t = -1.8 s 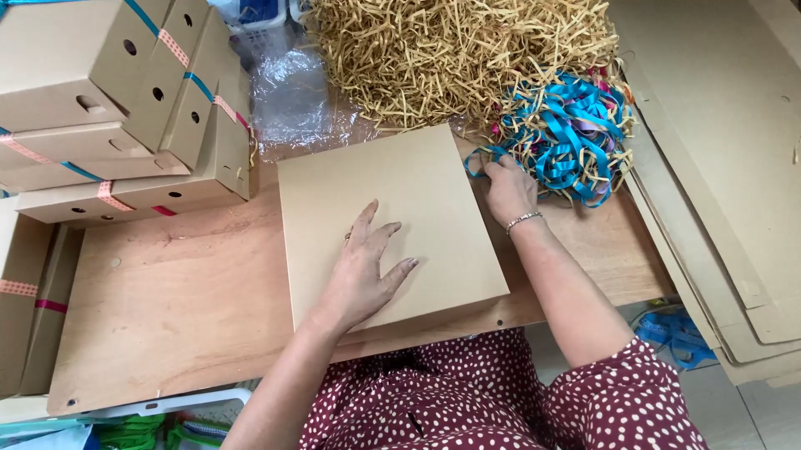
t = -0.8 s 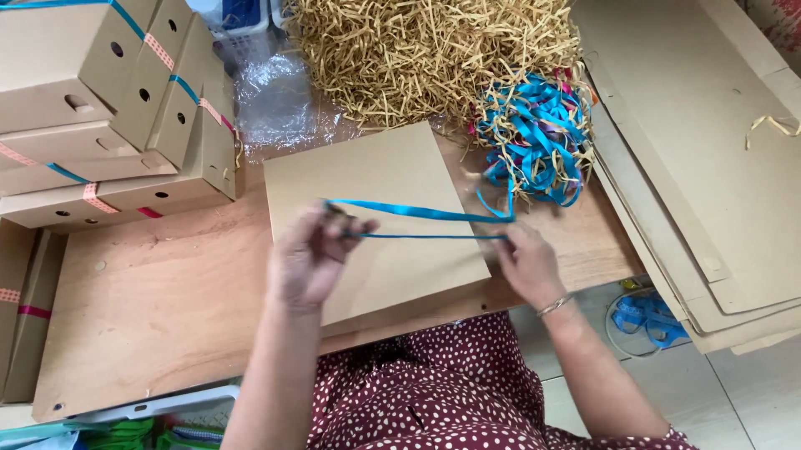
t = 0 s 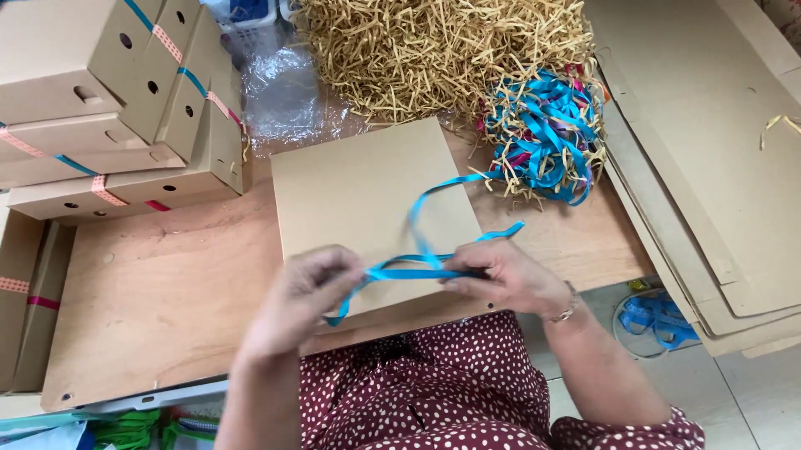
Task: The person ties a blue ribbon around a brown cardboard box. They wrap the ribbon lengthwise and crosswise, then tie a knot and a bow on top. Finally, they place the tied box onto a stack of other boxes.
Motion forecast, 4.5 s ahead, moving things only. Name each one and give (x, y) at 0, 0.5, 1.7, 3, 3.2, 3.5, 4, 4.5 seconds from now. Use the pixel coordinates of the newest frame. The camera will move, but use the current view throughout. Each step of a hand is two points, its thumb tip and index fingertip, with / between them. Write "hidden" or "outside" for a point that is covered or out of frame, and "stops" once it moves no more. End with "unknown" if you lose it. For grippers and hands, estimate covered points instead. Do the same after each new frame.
long blue satin ribbon: (419, 266) (290, 232) (364, 235) (324, 247) (284, 237) (290, 251) (318, 232) (296, 242)
tangled bundle of mostly blue ribbons: (546, 134) (546, 134) (544, 136) (546, 138) (546, 138) (546, 138) (553, 102) (545, 113)
left hand: (364, 277)/(365, 285) (5, 280)/(5, 299) (446, 242)/(443, 234) (387, 235)/(387, 251) (149, 204)/(160, 238) (251, 211)/(258, 229) (327, 228)/(330, 242) (355, 233)/(356, 247)
right hand: (445, 289)/(438, 285) (633, 192)/(627, 181) (487, 224)/(485, 196) (489, 240)/(491, 245) (540, 213)/(544, 220) (534, 221)/(539, 211) (528, 130)/(529, 130) (533, 177)/(515, 166)

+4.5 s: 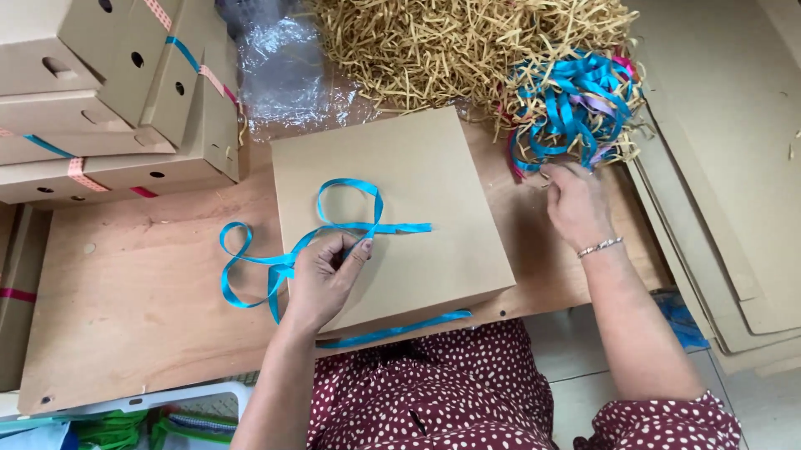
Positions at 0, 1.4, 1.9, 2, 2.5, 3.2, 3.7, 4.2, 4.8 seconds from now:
long blue satin ribbon: (300, 250) (430, 257) (379, 271) (369, 260) (391, 284) (430, 292) (400, 276) (401, 275) (410, 282)
left hand: (366, 241)/(365, 257) (350, 271)/(353, 274) (283, 259)/(288, 260) (244, 246)/(245, 249) (407, 290)/(425, 278) (408, 287)/(434, 296) (405, 295)/(417, 275) (433, 297)/(441, 320) (394, 272)/(433, 273)
right hand: (555, 183)/(536, 170) (527, 209)/(526, 193) (459, 281)/(471, 309) (473, 281)/(470, 302) (451, 312)/(440, 324) (453, 310)/(454, 309) (468, 300)/(466, 296) (444, 312)/(430, 307) (472, 296)/(463, 301)

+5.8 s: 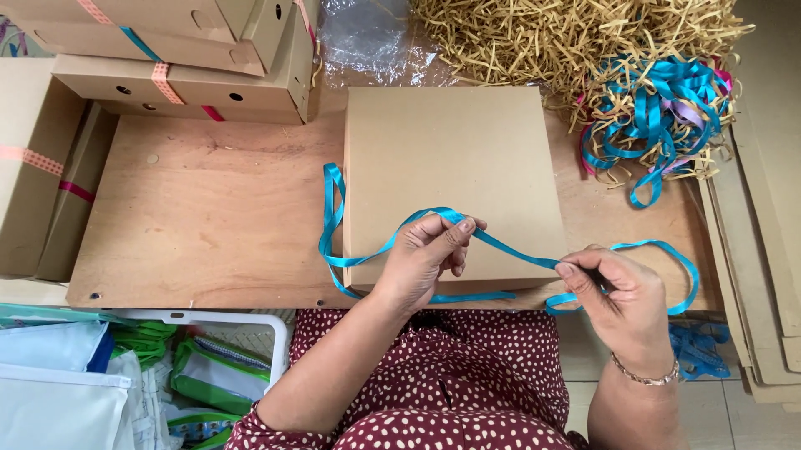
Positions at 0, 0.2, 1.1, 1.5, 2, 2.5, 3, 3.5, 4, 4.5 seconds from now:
brown cardboard box: (452, 188) (452, 188) (452, 188) (452, 188) (452, 188) (452, 188) (452, 188) (455, 189) (450, 203) (458, 204)
long blue satin ribbon: (501, 245) (501, 223) (562, 170) (515, 223) (525, 211) (589, 174) (544, 183) (517, 179) (518, 201) (526, 233)
left hand: (466, 223)/(466, 243) (424, 196)/(433, 203) (352, 156)/(352, 167) (498, 186)/(489, 198) (413, 154)/(414, 165) (402, 161)/(411, 174) (383, 173)/(369, 181) (394, 181)/(342, 184) (386, 183)/(362, 196) (380, 177)/(365, 177)
right hand: (562, 269)/(561, 272) (593, 251)/(593, 255) unknown

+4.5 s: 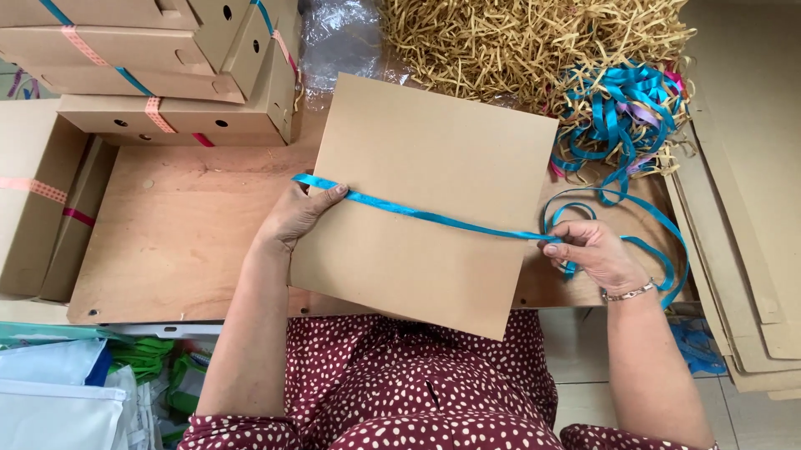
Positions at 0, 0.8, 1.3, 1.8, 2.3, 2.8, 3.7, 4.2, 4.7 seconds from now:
brown cardboard box: (424, 206) (428, 205) (434, 206) (464, 208) (441, 197) (425, 192) (499, 243) (518, 235) (487, 226)
long blue satin ribbon: (494, 233) (488, 247) (488, 249) (440, 270) (467, 261) (472, 251) (442, 283) (466, 275) (473, 260)
left hand: (354, 186)/(342, 188) (353, 184)/(339, 178) (348, 184)/(340, 173) (343, 171)/(351, 132) (333, 167)/(336, 162) (315, 169)/(322, 158) (375, 185)/(399, 132) (415, 180)/(430, 138) (414, 174)/(436, 125)
right hand: (543, 252)/(544, 247) (551, 247)/(539, 264) (556, 275)/(556, 280) (584, 261)/(570, 253) (638, 245)/(630, 262) (627, 280)/(624, 282) (659, 97)/(651, 102) unknown

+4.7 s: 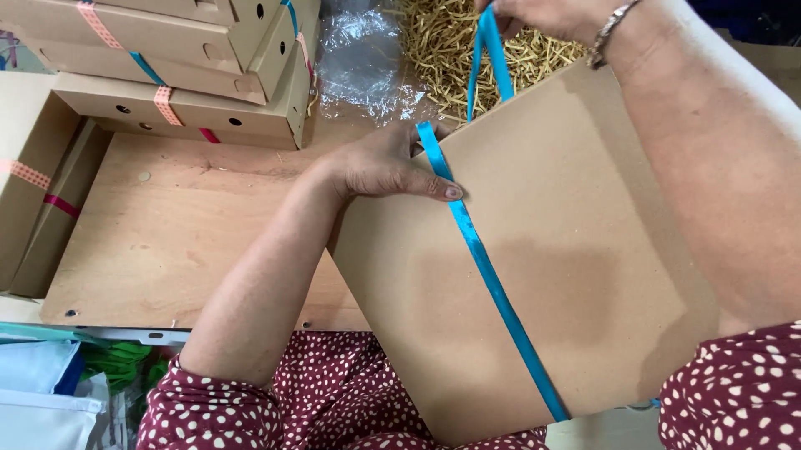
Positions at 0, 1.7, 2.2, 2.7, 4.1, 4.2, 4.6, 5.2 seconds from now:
brown cardboard box: (526, 256) (464, 239) stops
long blue satin ribbon: (494, 285) (443, 220) (450, 230) (474, 224) (443, 230) (442, 230) (441, 230) (446, 225)
left hand: (458, 198)/(475, 150) (399, 203)/(379, 168) (391, 214)/(368, 194) (384, 205)/(377, 186) (375, 210)/(372, 197) (374, 210)/(373, 197) (373, 211)/(371, 199) (376, 206)/(369, 213)
right hand: (492, 2)/(479, 15) (502, 115)/(486, 69) unknown

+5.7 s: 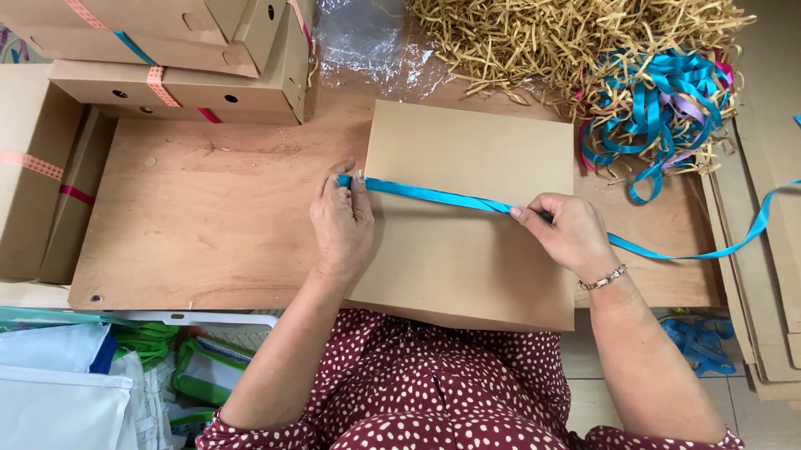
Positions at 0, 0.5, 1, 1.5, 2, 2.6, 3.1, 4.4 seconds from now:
long blue satin ribbon: (457, 200) (459, 199) (464, 208) (478, 215) (482, 212) (492, 208) (494, 205) (488, 208)
left hand: (355, 175)/(357, 185) (324, 174)/(336, 168) (412, 204)/(389, 198) (451, 195)/(434, 197) (452, 202)/(456, 206) (462, 208)/(461, 205) (464, 204)/(461, 189) (477, 174)/(478, 165)
right hand: (519, 213)/(523, 222) (522, 214)/(525, 223) (514, 217)/(521, 226) (518, 219)/(520, 229) (525, 213)/(523, 223) (539, 207)/(537, 218) (537, 205)/(535, 216) (517, 256)/(520, 270)

